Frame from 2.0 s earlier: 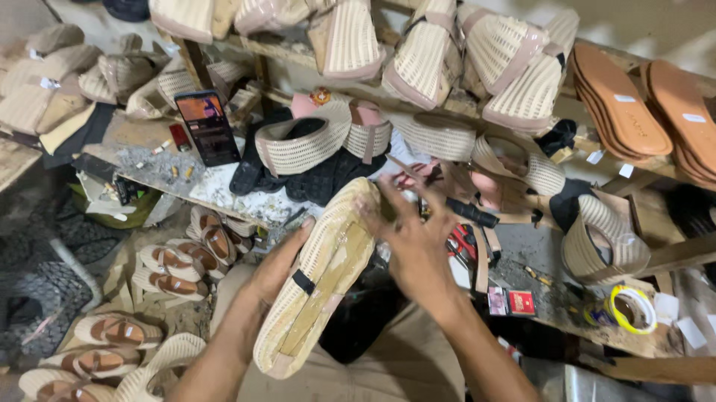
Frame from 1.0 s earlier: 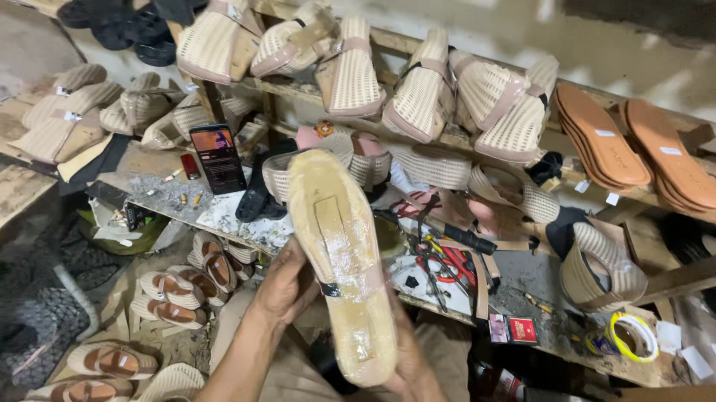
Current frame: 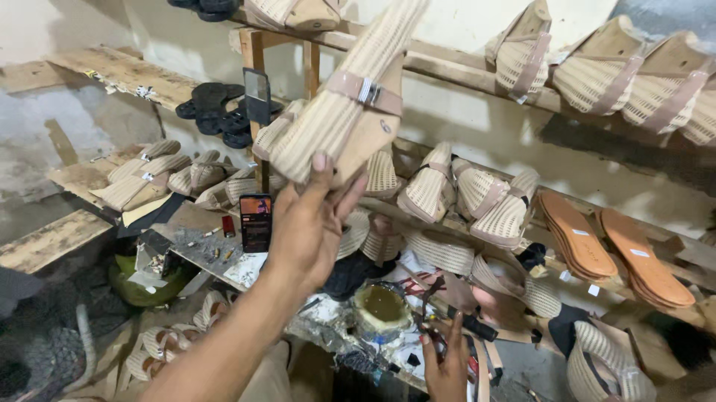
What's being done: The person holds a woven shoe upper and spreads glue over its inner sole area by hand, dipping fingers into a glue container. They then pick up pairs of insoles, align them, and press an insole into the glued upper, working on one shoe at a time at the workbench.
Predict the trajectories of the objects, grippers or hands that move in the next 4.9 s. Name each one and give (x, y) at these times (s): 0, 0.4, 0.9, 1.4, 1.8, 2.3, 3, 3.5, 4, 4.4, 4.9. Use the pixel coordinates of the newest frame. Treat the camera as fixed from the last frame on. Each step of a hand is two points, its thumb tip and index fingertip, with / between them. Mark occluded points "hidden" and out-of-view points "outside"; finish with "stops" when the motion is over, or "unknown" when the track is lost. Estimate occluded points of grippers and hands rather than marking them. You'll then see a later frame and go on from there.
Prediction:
cream woven shoe upper on a last: (349, 95) (317, 3) (328, 29) (328, 29) (328, 29) hidden hidden hidden hidden hidden hidden
cream woven shoe upper on a last: (522, 50) (522, 50) (522, 50) (456, 42) (498, 96) (351, 260) (314, 358) (328, 353) (331, 336) (326, 340) (325, 325)
left hand: (319, 164)/(338, 154) (353, 34)/outside (539, 101)/(521, 28) (448, 11)/(442, 14) (514, 132)/(442, 47) (318, 239)/(335, 226) (294, 324)/(319, 324) (320, 316)/(331, 302) (331, 302)/(335, 287) (330, 297)/(340, 290) (328, 283)/(333, 273)
right hand: (423, 331)/(463, 299) (439, 326)/(491, 297) (437, 329)/(487, 304) (440, 323)/(483, 300) (437, 320)/(480, 296) (421, 316)/(444, 285) (388, 305)/(396, 301) (381, 341)/(359, 296) (376, 326)/(356, 285) (390, 311)/(373, 277) (378, 328)/(342, 311)

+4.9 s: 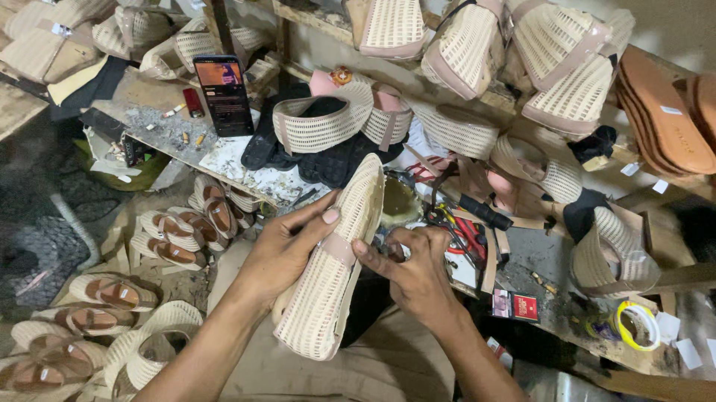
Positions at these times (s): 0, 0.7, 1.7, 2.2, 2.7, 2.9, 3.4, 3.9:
cream woven shoe upper on a last: (332, 259) (327, 263) (333, 218) (341, 216) (337, 242) (337, 249) (319, 203) (255, 201)
left hand: (334, 216)/(339, 196) (326, 219)/(344, 211) (323, 191)/(325, 168) (336, 192)/(332, 164) (336, 211)/(344, 184) (332, 208)/(350, 197) (260, 196)/(303, 151) (227, 224)/(238, 195)
right hand: (394, 259)/(353, 248) (396, 246)/(358, 229) (377, 257)/(364, 215) (389, 254)/(362, 229) (396, 227)/(366, 209) (402, 220)/(379, 193) (334, 267)/(381, 195) (379, 202)/(388, 168)

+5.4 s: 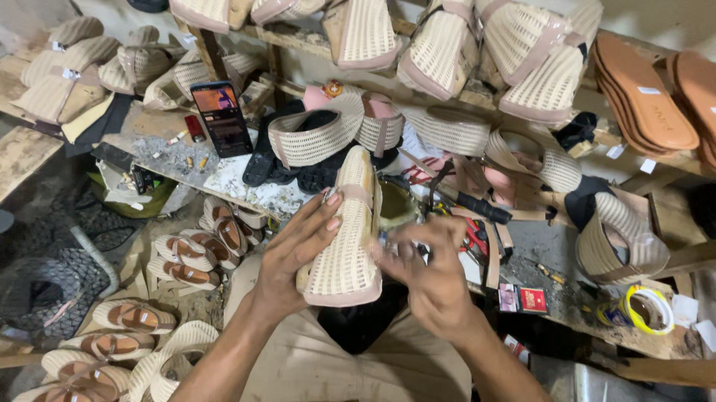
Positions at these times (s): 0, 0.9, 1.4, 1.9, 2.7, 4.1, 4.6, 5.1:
cream woven shoe upper on a last: (347, 229) (338, 222) (345, 234) (334, 228) (327, 221) (348, 240) (317, 259) (336, 225)
left hand: (352, 270)/(339, 225) (352, 265)/(330, 212) (345, 272)/(336, 228) (344, 272)/(325, 217) (280, 167)/(311, 157) (307, 200)/(332, 195) (299, 211)/(330, 195) (322, 198)/(326, 178)
right hand: (402, 261)/(376, 251) (378, 272)/(380, 277) (395, 245)/(365, 228) (387, 263)/(371, 287) (403, 212)/(397, 184) (399, 216)/(399, 190) (400, 211)/(403, 204) (386, 209)/(377, 168)

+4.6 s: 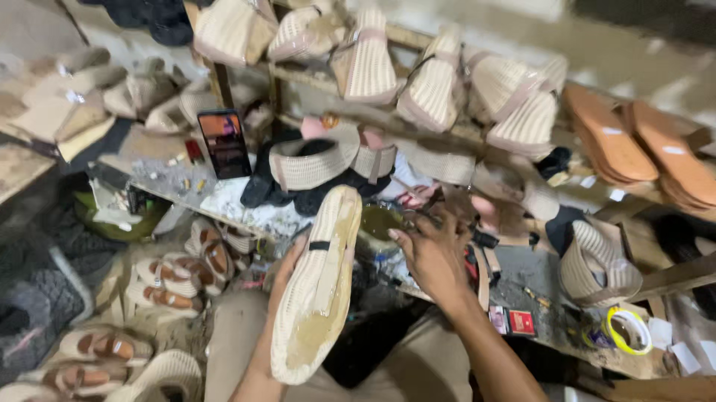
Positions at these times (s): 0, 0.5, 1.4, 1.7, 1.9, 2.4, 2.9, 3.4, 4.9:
cream woven shoe upper on a last: (317, 285) (335, 252) (324, 350) (317, 339) (316, 317) (329, 309) (348, 327) (348, 330) (342, 300)
left hand: (301, 237)/(330, 222) (322, 225)/(324, 206) (311, 299)/(317, 261) (302, 284)/(334, 272) (290, 294)/(325, 280) (308, 277)/(316, 249) (332, 298)/(331, 258) (337, 306)/(331, 259) (324, 277)/(311, 245)
right hand: (396, 239)/(398, 233) (383, 237)/(375, 198) (399, 289)/(367, 287) (392, 295)/(356, 284) (384, 253)/(389, 223) (391, 271)/(377, 242) (421, 277)/(383, 274) (419, 314)/(379, 318) (392, 296)/(365, 271)

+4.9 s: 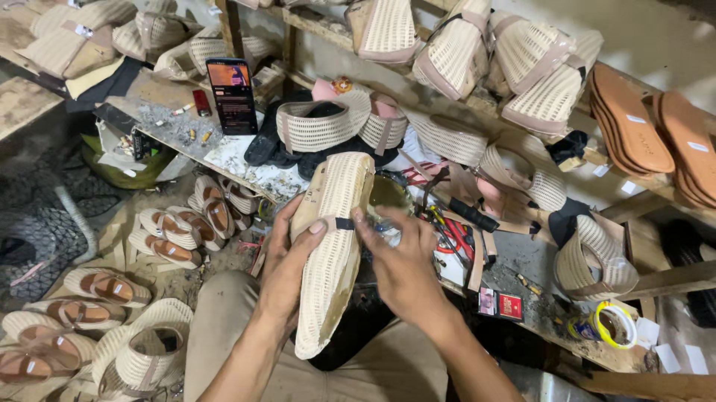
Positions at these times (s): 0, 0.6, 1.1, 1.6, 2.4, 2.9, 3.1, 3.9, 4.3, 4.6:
cream woven shoe upper on a last: (332, 252) (334, 245) (318, 256) (309, 240) (334, 221) (347, 223) (348, 220) (328, 224) (322, 225) (328, 222)
left hand: (317, 227)/(308, 197) (324, 226)/(306, 191) (302, 216)/(337, 217) (285, 220)/(320, 218) (322, 203)/(310, 177) (333, 200)/(323, 173) (335, 204)/(325, 175) (305, 198)/(338, 196) (302, 199)/(327, 195) (311, 200)/(316, 193)
right hand: (382, 255)/(357, 226) (394, 262)/(360, 251) (393, 245)/(355, 227) (382, 212)/(390, 189) (375, 257)/(363, 220) (378, 267)/(353, 250) (378, 275)/(353, 262) (373, 256)/(336, 241) (394, 206)/(399, 196) (368, 258)/(338, 235)

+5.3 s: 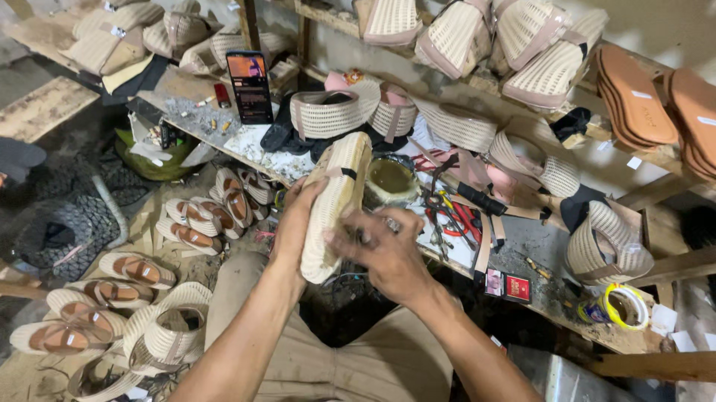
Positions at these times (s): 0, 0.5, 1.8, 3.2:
left hand: (317, 183)/(327, 178) (308, 184)/(330, 180) (322, 176)/(325, 175) (299, 180)/(329, 175)
right hand: (373, 244)/(329, 242) (404, 189)/(415, 185) (372, 239)/(335, 231) (350, 254)/(327, 236)

